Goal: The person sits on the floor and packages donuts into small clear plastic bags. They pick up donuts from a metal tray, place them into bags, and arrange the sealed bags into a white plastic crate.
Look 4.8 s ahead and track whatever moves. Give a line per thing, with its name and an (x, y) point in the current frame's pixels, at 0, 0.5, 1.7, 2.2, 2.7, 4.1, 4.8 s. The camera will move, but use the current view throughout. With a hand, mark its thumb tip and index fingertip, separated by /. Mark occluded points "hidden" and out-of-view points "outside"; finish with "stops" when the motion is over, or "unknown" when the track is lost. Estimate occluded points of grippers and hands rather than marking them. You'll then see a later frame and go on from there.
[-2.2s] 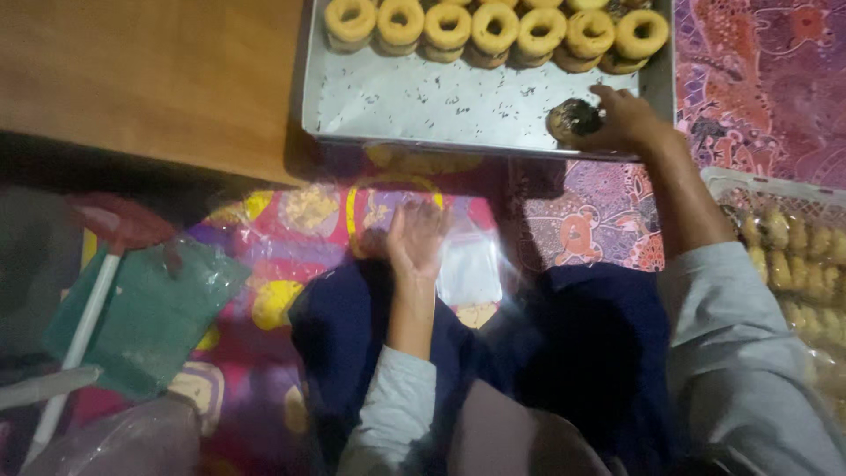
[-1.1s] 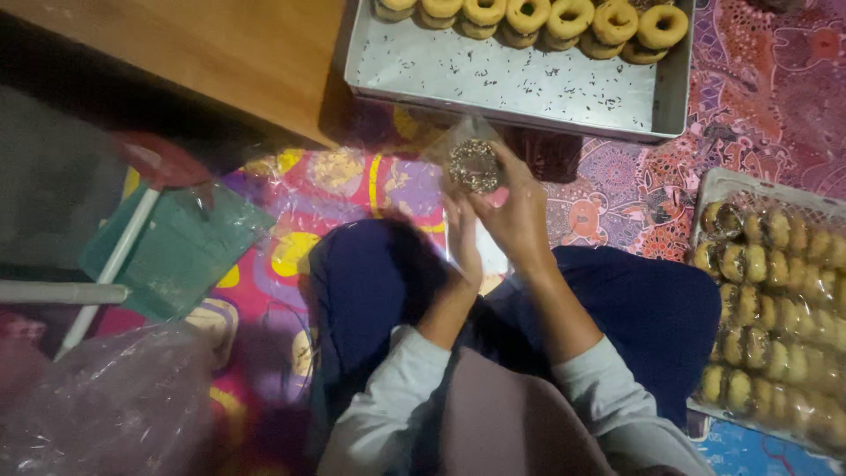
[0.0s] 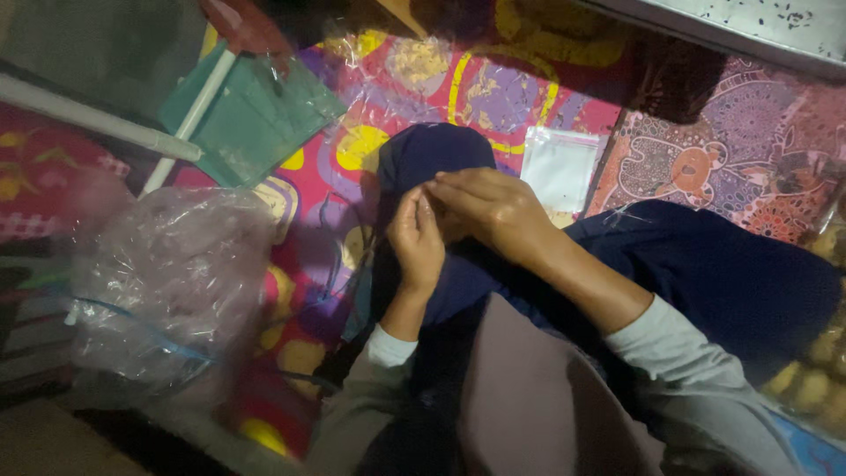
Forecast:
chocolate sprinkle donut: (449, 222) (442, 218) (539, 182) (652, 182) stops
small clear plastic bag: (447, 212) (446, 205) (539, 180) (652, 186) stops
small clear plastic bag: hidden hidden hidden (579, 151) (589, 153) (581, 151) (613, 83)
left hand: (424, 198)/(426, 184) (401, 198)/(414, 182) (522, 185)/(516, 187) (564, 128)/(562, 125) (583, 115)/(576, 110) (569, 94)/(570, 82) (597, 74)/(596, 42)
right hand: (454, 212)/(439, 184) (538, 161)/(539, 144) (553, 163)/(554, 150) (633, 100)/(652, 91) (624, 99)/(635, 83) (611, 108)/(605, 99) (612, 122)/(642, 77)

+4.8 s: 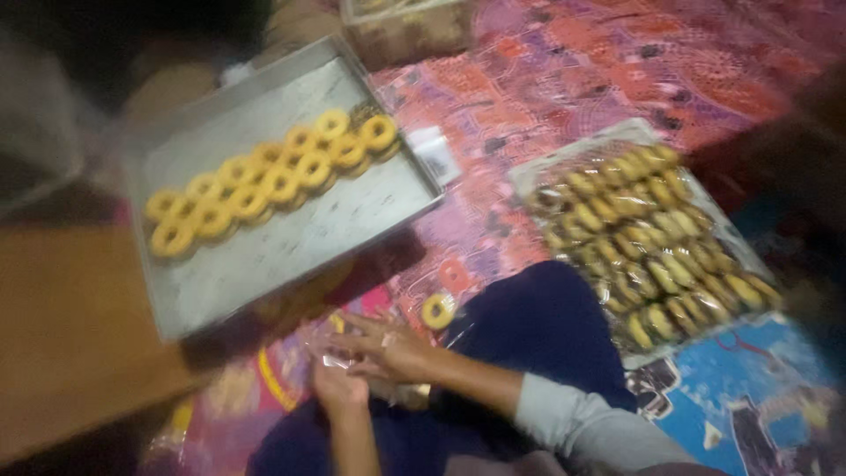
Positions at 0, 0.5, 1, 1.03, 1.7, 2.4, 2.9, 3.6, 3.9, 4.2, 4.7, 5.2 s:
chocolate sprinkle donut: (378, 131) (380, 156) (372, 309) (366, 328) (315, 425) outside outside outside outside outside outside (447, 334)
small clear plastic bag: (337, 349) (333, 379) (335, 346) (335, 343) (333, 386) outside outside outside outside outside outside (452, 333)
left hand: (327, 351)/(312, 333) (287, 375)/(298, 360) (283, 369)/(290, 348) (284, 368)/(292, 345) (333, 449)/(313, 446) outside outside outside outside outside outside (380, 364)/(366, 359)
right hand: (356, 373)/(340, 342) (386, 179)/(370, 137) (385, 317)/(375, 274) (380, 339)/(370, 292) (332, 449)/(311, 395) outside outside (362, 439)/(345, 423) outside outside outside (432, 326)/(432, 319)

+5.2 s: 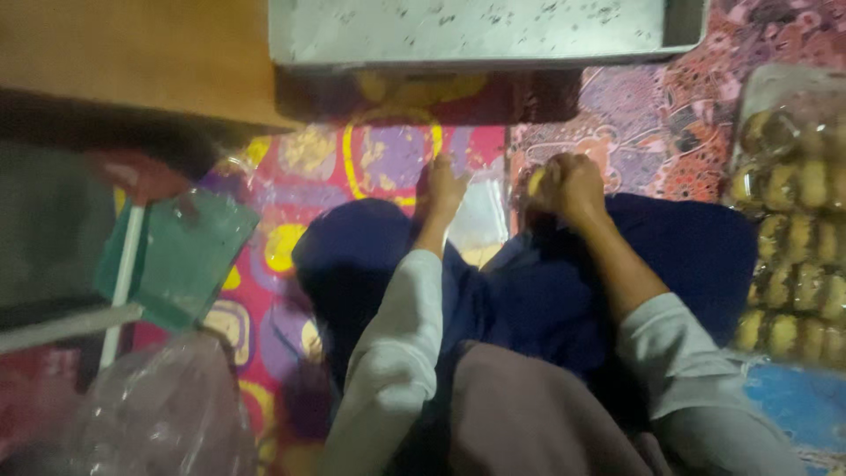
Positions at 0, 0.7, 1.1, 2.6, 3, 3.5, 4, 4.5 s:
chocolate sprinkle donut: (542, 185) (563, 200) stops
chocolate sprinkle donut: outside outside outside (384, 246) (373, 336) (370, 321) (380, 312) (381, 338)
small clear plastic bag: (542, 188) (564, 203) stops
small clear plastic bag: (473, 206) (473, 139) (451, 112) (392, 242) (384, 312) (379, 297) (379, 293) (387, 320)
left hand: (465, 169)/(456, 156) (459, 134)/(456, 128) (454, 126)/(439, 100) (375, 254)/(372, 245) (358, 301)/(363, 292) (356, 305)/(362, 295) (346, 304)/(367, 292) (369, 326)/(356, 296)
right hand: (550, 165)/(554, 159) (496, 146)/(491, 118) (470, 151)/(470, 111) (405, 259)/(407, 207) (382, 317)/(367, 300) (430, 243)/(420, 225) (405, 277)/(391, 277) (405, 271)/(391, 275)

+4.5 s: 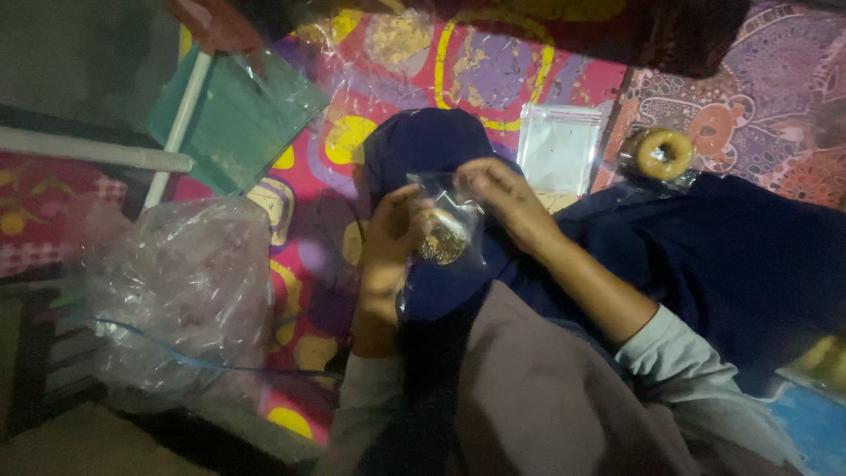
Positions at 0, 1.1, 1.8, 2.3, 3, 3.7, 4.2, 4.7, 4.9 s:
chocolate sprinkle donut: hidden hidden hidden hidden hidden (781, 125) (736, 145) (740, 137) (762, 181)
chocolate sprinkle donut: (662, 155) (662, 155) (662, 155) (662, 155) (704, 142) (837, 185) outside outside outside
chocolate sprinkle donut: (443, 235) (445, 240) (528, 212) (753, 228) outside outside hidden hidden hidden
small clear plastic bag: hidden hidden hidden hidden hidden (778, 127) (736, 148) (738, 140) (766, 178)
small clear plastic bag: (660, 159) (660, 159) (660, 159) (660, 159) (697, 145) (829, 186) outside outside outside
small clear plastic bag: (444, 222) (444, 234) (514, 212) (701, 230) outside (807, 196) hidden hidden hidden
left hand: (426, 223)/(418, 190) (405, 244)/(410, 241) (501, 217)/(500, 201) (669, 255)/(703, 241) (700, 129)/(721, 121) (787, 134)/(820, 158) (707, 168)/(722, 127) (709, 147)/(722, 123) (723, 131)/(766, 161)
right hand: (480, 176)/(460, 178) (477, 213)/(490, 226) (531, 211)/(534, 213) (724, 201)/(701, 186) outside (796, 210)/outside outside (736, 284)/(798, 242) (751, 239)/outside

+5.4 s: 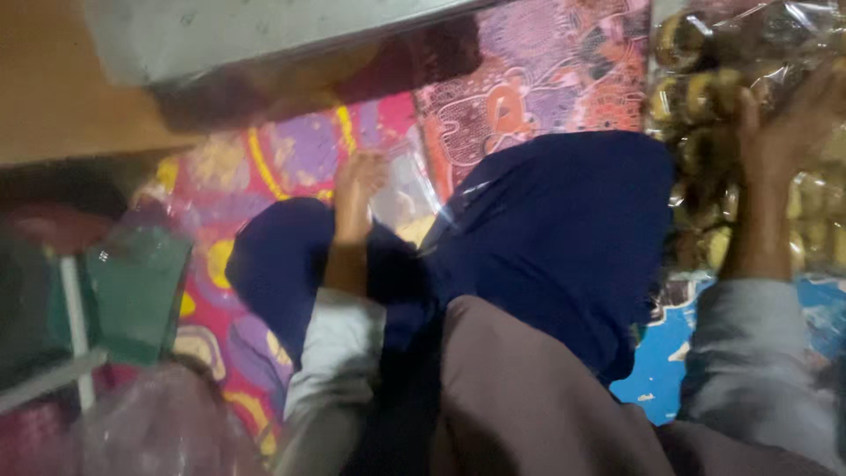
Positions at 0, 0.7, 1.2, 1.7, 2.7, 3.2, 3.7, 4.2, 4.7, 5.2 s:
chocolate sprinkle donut: (613, 137) (769, 75) stops
chocolate sprinkle donut: outside outside outside outside outside outside outside (272, 189) (260, 318) (298, 394)
small clear plastic bag: (613, 134) (769, 75) stops
small clear plastic bag: (400, 188) (395, 185) (398, 173) (381, 179) (307, 160) (309, 153) (304, 150) (287, 160) (288, 288) (310, 364)
left hand: (373, 161)/(383, 158) (374, 175)/(374, 172) (435, 183)/(442, 173) (367, 168)/(342, 140) (255, 156)/(265, 142) (259, 151)/(261, 134) (259, 155)/(263, 138) (251, 185)/(254, 147) (299, 334)/(274, 322) (280, 369)/(278, 358)
right hand: (747, 108)/(825, 69) (681, 217)/(728, 193) (552, 172)/(579, 126) (422, 198)/(409, 171) outside outside outside (297, 211)/(272, 161) (298, 313)/(277, 273) (288, 390)/(272, 384)

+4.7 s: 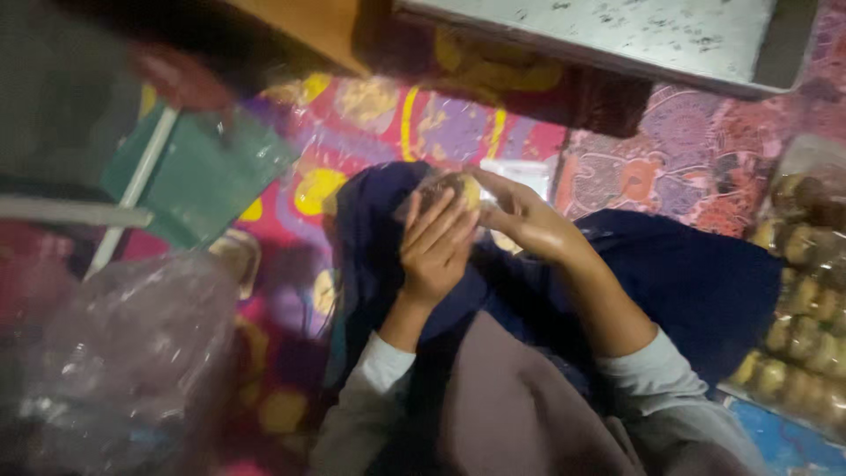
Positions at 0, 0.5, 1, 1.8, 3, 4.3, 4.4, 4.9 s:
chocolate sprinkle donut: (453, 194) (407, 289) (416, 285) (394, 251) (603, 192) stops
chocolate sprinkle donut: outside outside outside outside outside outside outside (590, 29)
small clear plastic bag: (449, 193) (406, 275) (417, 267) (396, 248) (603, 193) stops
small clear plastic bag: hidden hidden hidden hidden (534, 204) (469, 108) (459, 112) (435, 108)
left hand: (474, 229)/(469, 204) (378, 264)/(380, 254) (379, 273)/(389, 259) (357, 271)/(367, 271) (509, 177)/(510, 169) (458, 85)/(457, 77) (431, 89)/(437, 82) (400, 100)/(419, 82)
right hand: (472, 214)/(464, 171) (409, 278)/(399, 265) (460, 201)/(455, 180) (434, 227)/(433, 236) (557, 146)/(566, 129) (576, 19)/(579, 28) outside (569, 38)/outside

